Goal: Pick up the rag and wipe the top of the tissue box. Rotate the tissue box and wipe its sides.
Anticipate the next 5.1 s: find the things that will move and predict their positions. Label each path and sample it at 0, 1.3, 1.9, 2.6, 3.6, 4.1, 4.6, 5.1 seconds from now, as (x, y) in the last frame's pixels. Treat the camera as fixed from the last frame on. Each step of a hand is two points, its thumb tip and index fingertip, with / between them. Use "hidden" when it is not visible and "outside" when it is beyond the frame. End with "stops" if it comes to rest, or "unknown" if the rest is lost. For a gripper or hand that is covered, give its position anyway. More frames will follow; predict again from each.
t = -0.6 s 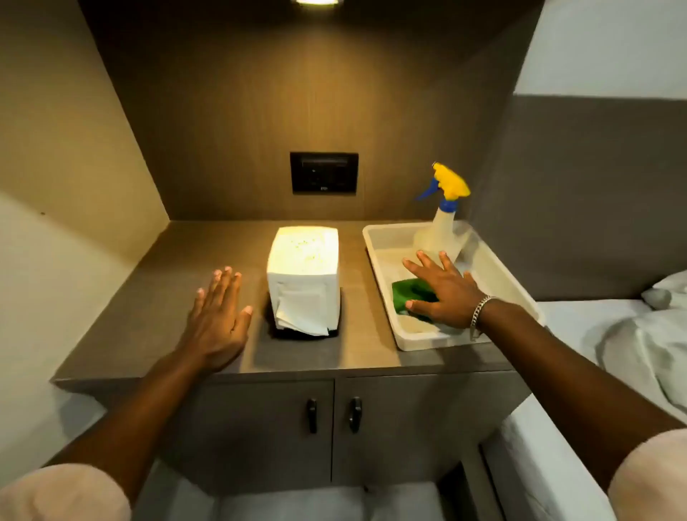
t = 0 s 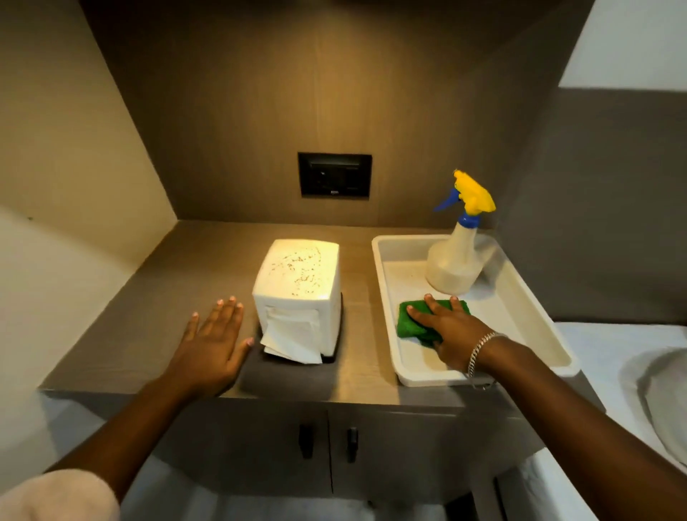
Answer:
green rag: (427, 320) (285, 272) (271, 243) (365, 316) (345, 305) (308, 316) (228, 406) (303, 416)
white tissue box: (299, 298) (298, 290) (289, 294) (303, 297) (296, 311) (280, 312) (279, 311) (287, 307)
left hand: (249, 341)/(238, 303) (268, 312)/(293, 234) (266, 313)/(292, 240) (284, 308)/(342, 238) (294, 272)/(322, 243) (298, 274)/(322, 244) (290, 299)/(322, 244) (318, 311)/(297, 265)
right hand: (435, 341)/(408, 304) (305, 326)/(266, 274) (271, 286)/(258, 233) (372, 316)/(387, 283) (333, 321)/(345, 288) (300, 321)/(325, 289) (232, 422)/(241, 376) (303, 416)/(317, 378)

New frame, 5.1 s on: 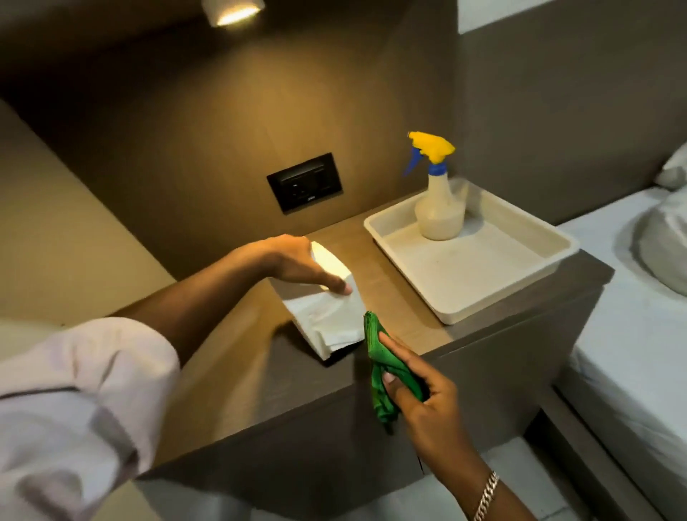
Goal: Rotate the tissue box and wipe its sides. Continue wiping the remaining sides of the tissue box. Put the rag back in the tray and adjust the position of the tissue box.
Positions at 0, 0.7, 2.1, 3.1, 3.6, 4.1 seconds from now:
green rag: (386, 367) (382, 320) (295, 317) (426, 266) (447, 267) (447, 267)
white tissue box: (323, 301) (310, 299) (311, 299) (310, 290) (310, 290) (319, 293)
left hand: (355, 287)/(313, 265) (333, 252)/(294, 252) (328, 259)/(347, 229) (275, 287)/(246, 266) (303, 310)/(249, 309) (277, 301)/(271, 279)
right hand: (382, 377)/(381, 337) (360, 335)/(365, 294) (309, 344)/(314, 302) (435, 286)/(411, 266) (404, 224)/(393, 201) (357, 233)/(333, 262)

